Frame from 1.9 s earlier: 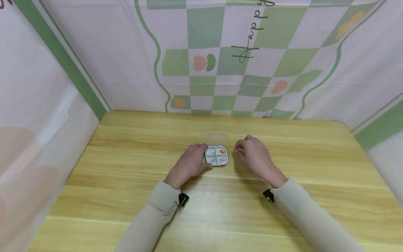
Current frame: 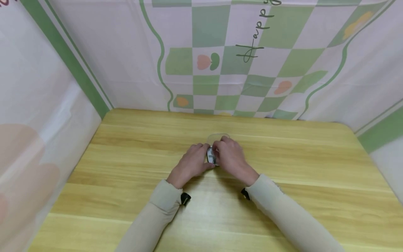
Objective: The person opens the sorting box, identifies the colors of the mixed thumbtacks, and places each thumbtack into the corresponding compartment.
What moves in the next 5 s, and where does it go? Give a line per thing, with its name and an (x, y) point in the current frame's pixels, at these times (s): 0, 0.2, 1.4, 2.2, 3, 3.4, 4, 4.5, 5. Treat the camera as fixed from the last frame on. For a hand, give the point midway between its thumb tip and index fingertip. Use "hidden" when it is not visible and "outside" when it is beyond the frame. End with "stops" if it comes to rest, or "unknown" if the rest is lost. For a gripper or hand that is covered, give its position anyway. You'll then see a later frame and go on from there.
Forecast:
right hand: (223, 153) (224, 153) (241, 148) (235, 137) (231, 153) (231, 153) (231, 157) stops

